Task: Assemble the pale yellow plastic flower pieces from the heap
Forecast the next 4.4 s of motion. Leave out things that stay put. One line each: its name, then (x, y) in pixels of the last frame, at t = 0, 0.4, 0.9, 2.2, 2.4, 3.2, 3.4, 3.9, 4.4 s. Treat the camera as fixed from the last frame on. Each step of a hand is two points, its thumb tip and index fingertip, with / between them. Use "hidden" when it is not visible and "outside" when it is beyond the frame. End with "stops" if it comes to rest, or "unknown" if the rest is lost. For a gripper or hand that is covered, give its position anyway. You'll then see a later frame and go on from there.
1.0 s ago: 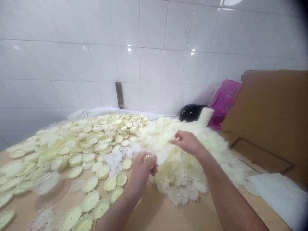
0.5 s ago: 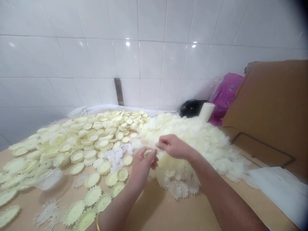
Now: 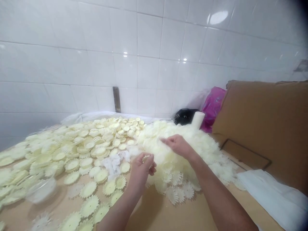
stack of pale yellow plastic flower pieces: (147, 158) (148, 160) (149, 161) (147, 160) (146, 160) (149, 161) (147, 162) (149, 167) (152, 157)
left hand: (153, 155)/(154, 161) (155, 157)/(156, 158) (155, 159)/(154, 157) (157, 159)/(153, 164) (158, 159)/(154, 162) (155, 156)/(153, 163) (156, 157)/(152, 163) (149, 152)/(154, 169) (155, 154)/(158, 160)
right hand: (160, 139)/(175, 146) (161, 143)/(177, 145) (167, 138)/(170, 140) (151, 158)/(152, 162) (152, 161)/(156, 163) (163, 142)/(171, 146) (161, 145)/(164, 142) (157, 150)/(161, 152) (155, 149)/(160, 156)

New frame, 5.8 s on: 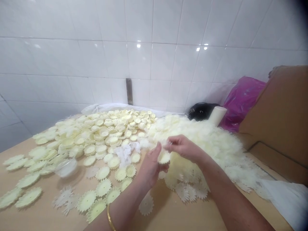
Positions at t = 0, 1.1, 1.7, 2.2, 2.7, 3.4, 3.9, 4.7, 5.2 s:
left hand: (164, 147)/(166, 153) (172, 154)/(166, 150) (170, 152)/(163, 158) (167, 151)/(163, 156) (166, 150)/(159, 158) (167, 156)/(165, 148) (170, 152)/(166, 154) (169, 152)/(162, 160) (169, 152)/(165, 158)
right hand: (163, 147)/(170, 153) (163, 145)/(170, 152) (162, 145)/(170, 153) (168, 140)/(167, 140) (176, 134)/(180, 143) (180, 133)/(180, 138) (163, 154)/(162, 153) (166, 147)/(170, 153) (166, 142)/(171, 149)

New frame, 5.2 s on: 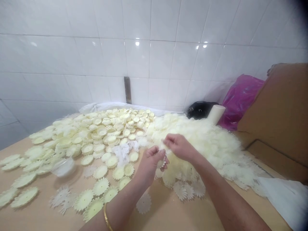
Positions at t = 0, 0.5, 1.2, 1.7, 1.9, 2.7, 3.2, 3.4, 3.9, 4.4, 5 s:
left hand: (167, 150)/(163, 157) (164, 149)/(160, 156) (166, 151)/(160, 158) (168, 157)/(167, 151) (168, 156)/(166, 152) (167, 153)/(165, 152) (168, 152)/(163, 157) (162, 146)/(165, 154) (169, 155)/(161, 156) (167, 153)/(160, 157) (167, 152)/(165, 155)
right hand: (164, 141)/(169, 148) (181, 132)/(179, 135) (186, 130)/(182, 130) (186, 127)/(185, 128) (177, 131)/(176, 135) (180, 132)/(179, 133) (162, 156)/(162, 155) (164, 153)/(166, 154) (166, 139)/(175, 149) (165, 146)/(169, 150) (163, 152)/(168, 156)

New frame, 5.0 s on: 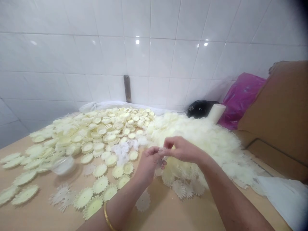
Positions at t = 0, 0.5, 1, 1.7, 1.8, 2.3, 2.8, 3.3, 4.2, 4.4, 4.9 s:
stack of pale yellow plastic flower pieces: (128, 168) (128, 168) (128, 168) (128, 168) (128, 168) (128, 168) (128, 168) (128, 168) (130, 172) (123, 175) (156, 153)
left hand: (167, 151)/(164, 154) (167, 150)/(161, 155) (165, 151)/(160, 154) (165, 153)/(159, 154) (165, 154)/(160, 154) (164, 152)/(160, 153) (142, 138)/(158, 145) (156, 147)/(157, 153) (128, 175)/(128, 174) (127, 168)/(127, 171) (162, 150)/(161, 148)
right hand: (162, 151)/(167, 154) (163, 139)/(174, 150) (167, 137)/(172, 144) (173, 131)/(173, 135) (162, 142)/(165, 145) (163, 144)/(162, 145) (163, 144)/(163, 144) (179, 132)/(178, 130) (181, 128)/(180, 130) (179, 128)/(178, 131) (173, 133)/(171, 137)

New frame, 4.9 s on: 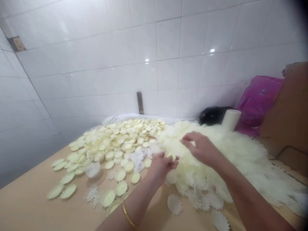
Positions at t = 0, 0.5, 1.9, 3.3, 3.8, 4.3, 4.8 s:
stack of pale yellow plastic flower pieces: (168, 160) (173, 166) (179, 149) (179, 151) (181, 150) (180, 154) (180, 154)
left hand: (174, 157)/(173, 155) (180, 164)/(178, 170) (184, 147)/(178, 151) (182, 145)/(180, 158) (188, 147)/(186, 155) (187, 151)/(184, 158) (187, 147)/(182, 159)
right hand: (182, 140)/(182, 145) (179, 144)/(178, 148) (180, 141)/(182, 148) (180, 151)/(179, 152) (184, 144)/(185, 149) (201, 131)/(198, 133) (182, 155)/(181, 155)

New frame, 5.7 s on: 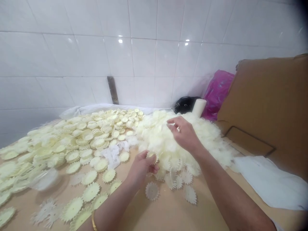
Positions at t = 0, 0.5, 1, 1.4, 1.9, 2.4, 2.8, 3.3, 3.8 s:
stack of pale yellow plastic flower pieces: (152, 158) (150, 157) (148, 159) (147, 162) (152, 162) (149, 163) (152, 165) (150, 162) (149, 161)
left hand: (158, 155)/(155, 156) (156, 156)/(156, 157) (153, 155)/(152, 160) (154, 154)/(154, 165) (158, 160)/(153, 165) (151, 153)/(152, 159) (156, 157)/(154, 164) (156, 160)/(156, 159) (153, 156)/(152, 164)
right hand: (169, 125)/(166, 125) (159, 147)/(158, 154) (153, 157)/(152, 156) (151, 161)/(150, 161) (158, 151)/(161, 159) (162, 158)/(152, 156) (155, 154)/(154, 158) (164, 148)/(162, 144) (157, 154)/(154, 157)

